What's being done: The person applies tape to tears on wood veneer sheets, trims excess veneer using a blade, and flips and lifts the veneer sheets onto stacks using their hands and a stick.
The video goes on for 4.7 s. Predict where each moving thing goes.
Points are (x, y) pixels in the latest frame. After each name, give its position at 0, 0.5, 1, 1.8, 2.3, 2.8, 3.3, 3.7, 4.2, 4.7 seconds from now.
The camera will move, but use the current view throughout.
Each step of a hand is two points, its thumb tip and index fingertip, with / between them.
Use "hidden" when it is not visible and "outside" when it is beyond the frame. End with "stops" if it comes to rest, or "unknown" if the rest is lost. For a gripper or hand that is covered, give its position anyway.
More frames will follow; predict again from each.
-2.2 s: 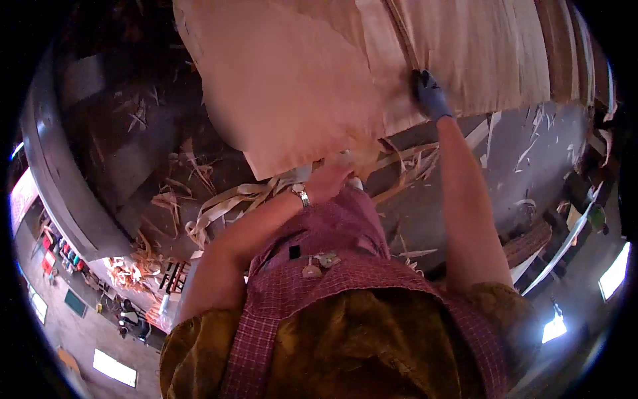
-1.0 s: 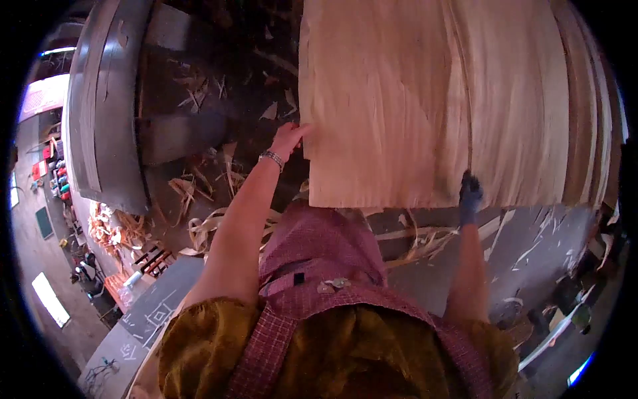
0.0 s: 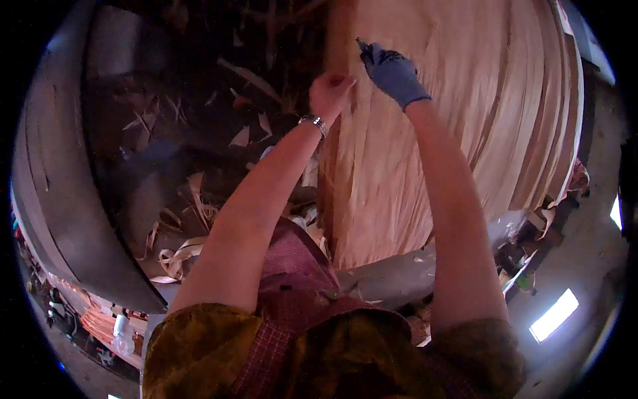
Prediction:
large smooth veneer sheet: (439, 125) (440, 129) (437, 131) (436, 144) (437, 145) (436, 157) (435, 159) (430, 161) (432, 163) (444, 52)
small utility knife: (363, 47) (362, 62) (361, 121) (360, 115) (358, 146) (362, 156) (360, 151) (351, 198) (347, 248) (374, 137)
narrow veneer strip: hidden hidden (353, 81) (352, 105) (350, 139) (354, 156) (346, 169) (344, 171) (347, 173) (332, 141)
left hand: (353, 79)/(345, 81) (354, 76)/(345, 77) (356, 77)/(344, 78) (365, 95)/(346, 97) (364, 91)/(346, 89) (364, 108)/(353, 115) (361, 127)/(349, 114) (360, 125)/(350, 112) (364, 125)/(352, 112) (339, 120)/(340, 125)
right hand: (367, 56)/(372, 51) (365, 73)/(366, 67) (363, 129)/(366, 129) (364, 126)/(367, 125) (359, 150)/(363, 150) (364, 161)/(368, 159) (363, 160)/(366, 160) (352, 209)/(357, 206) (352, 256)/(355, 252) (361, 148)/(379, 145)

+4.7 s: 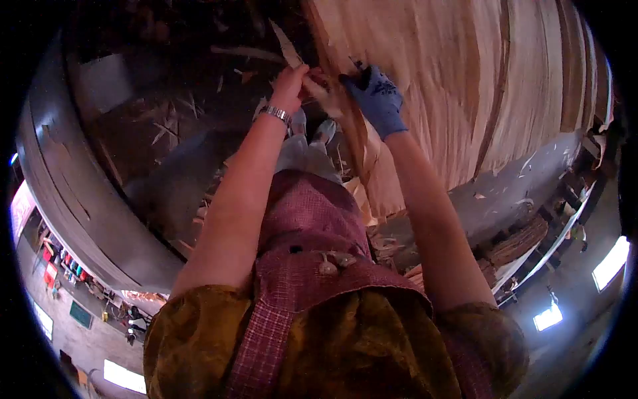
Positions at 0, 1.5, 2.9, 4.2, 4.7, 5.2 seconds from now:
long bamboo stick: hidden hidden outside (78, 56) (98, 258) (109, 291)
small utility knife: (357, 66) outside (510, 63) (387, 212) (103, 259) (115, 293)
narrow veneer strip: (311, 85) outside outside (233, 209) (245, 307) (207, 329)
left hand: (308, 62)/(314, 66) outside outside (272, 277)/(268, 272) (239, 329)/(239, 327) (205, 350)/(205, 348)
right hand: (345, 81)/(368, 73) outside (506, 63)/(509, 61) (366, 222)/(369, 224) (105, 264)/(115, 251) (114, 295)/(113, 288)

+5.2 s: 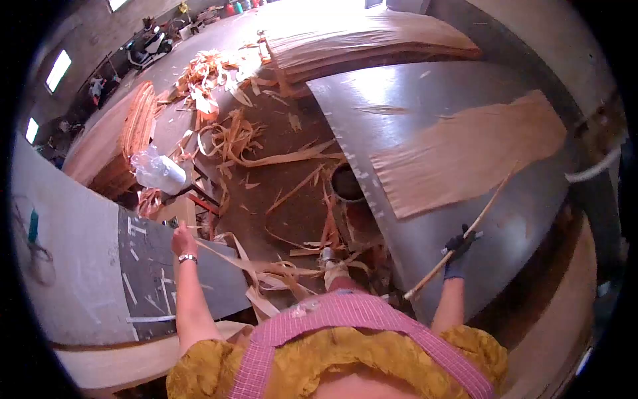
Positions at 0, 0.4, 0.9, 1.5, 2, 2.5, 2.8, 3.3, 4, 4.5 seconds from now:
long bamboo stick: (474, 224) (413, 98) (336, 38) (313, 19) (304, 26) (316, 19) (326, 21) (322, 26) (322, 18) (296, 24)
small utility knife: (475, 236) (409, 116) (338, 42) (310, 38) (312, 49) (308, 17) (303, 19) (296, 22) (291, 20) (300, 31)
narrow veneer strip: (244, 264) (111, 205) (253, 108) hidden hidden hidden hidden hidden hidden hidden
large creased veneer sheet: (364, 30) (364, 30) (364, 30) (364, 30) (303, 34) (303, 12) (306, 9) (305, 10) (305, 9) (292, 28)
left hand: (183, 228)/(185, 228) (193, 210)/(188, 218) (224, 110)/(224, 112) (278, 36)/(277, 39) (273, 33)/(270, 35) (276, 30)/(272, 33) (276, 38)/(276, 39) (276, 40)/(274, 44) (278, 33)/(275, 35) (274, 30)/(273, 32)
right hand: (473, 232)/(465, 225) (404, 110)/(398, 111) (333, 41)/(330, 45) (306, 35)/(307, 40) (308, 49)/(309, 51) (303, 17)/(310, 18) (297, 20)/(304, 19) (292, 22)/(295, 25) (288, 19)/(287, 23) (295, 29)/(300, 34)

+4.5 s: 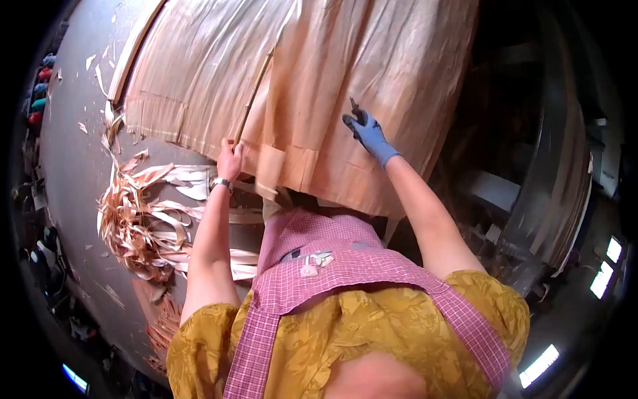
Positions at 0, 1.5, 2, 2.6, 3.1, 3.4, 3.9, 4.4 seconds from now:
small utility knife: (356, 109) (243, 72) (334, 83) (431, 160) (504, 259) (527, 257) (554, 252) (549, 237)
large creased veneer sheet: (269, 85) (165, 62) (192, 61) (324, 25) (538, 254) (554, 243) (572, 235) (572, 237)
left hand: (241, 142)/(233, 141) (146, 175)/(151, 174) (154, 103)/(177, 100) (255, 85)/(258, 81) (490, 233)/(494, 224) (533, 237)/(537, 228) (555, 220)/(554, 211) (541, 220)/(540, 215)
right hand: (345, 117)/(354, 112) (218, 86)/(231, 77) (307, 97)/(320, 87) (407, 162)/(414, 152) (498, 259)/(498, 253) (525, 257)/(526, 253) (552, 251)/(553, 248) (547, 237)/(545, 233)

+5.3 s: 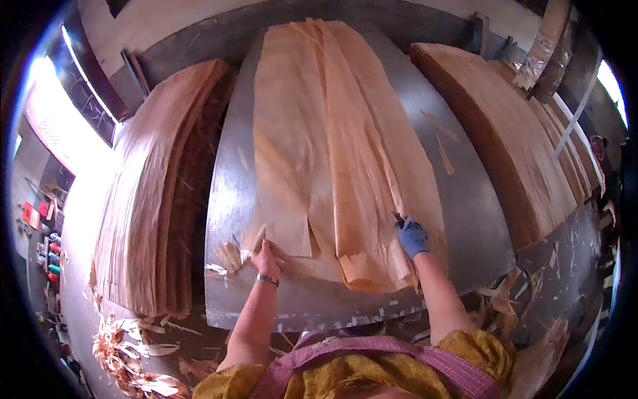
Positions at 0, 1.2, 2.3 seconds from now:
small utility knife: (399, 218) (332, 251) (315, 229)
large creased veneer sheet: (324, 155) (267, 183) (256, 187)
left hand: (266, 238)/(266, 239) (215, 270)/(214, 268) (199, 259)/(197, 257)
right hand: (396, 223)/(406, 222) (329, 256)/(341, 255) (308, 236)/(321, 236)

